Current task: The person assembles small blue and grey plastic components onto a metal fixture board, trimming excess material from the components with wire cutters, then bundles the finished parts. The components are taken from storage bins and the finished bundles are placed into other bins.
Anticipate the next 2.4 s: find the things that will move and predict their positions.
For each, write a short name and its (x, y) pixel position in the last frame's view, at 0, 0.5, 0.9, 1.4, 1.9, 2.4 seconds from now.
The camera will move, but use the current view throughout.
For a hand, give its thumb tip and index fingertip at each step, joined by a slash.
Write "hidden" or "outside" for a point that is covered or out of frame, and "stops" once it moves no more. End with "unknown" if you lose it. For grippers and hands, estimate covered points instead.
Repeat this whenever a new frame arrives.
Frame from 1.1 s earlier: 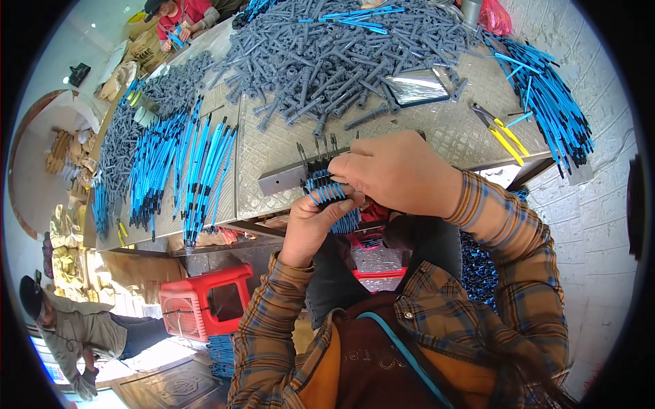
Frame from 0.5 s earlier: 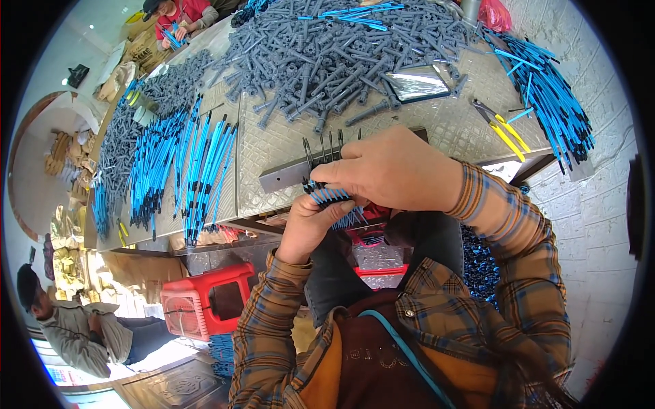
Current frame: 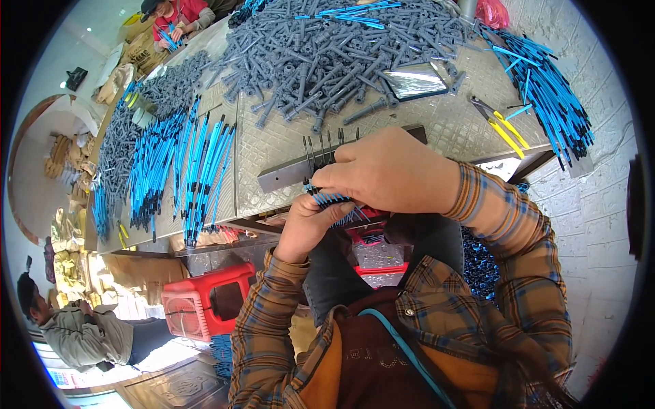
thin metal wire: hidden hidden hidden hidden (329, 175) (335, 187)
right hand: (348, 191)/(332, 182) (316, 193)/(322, 189) (415, 79)/(416, 76) (417, 62)/(419, 59) (376, 166)/(363, 157) (369, 173)/(357, 161)

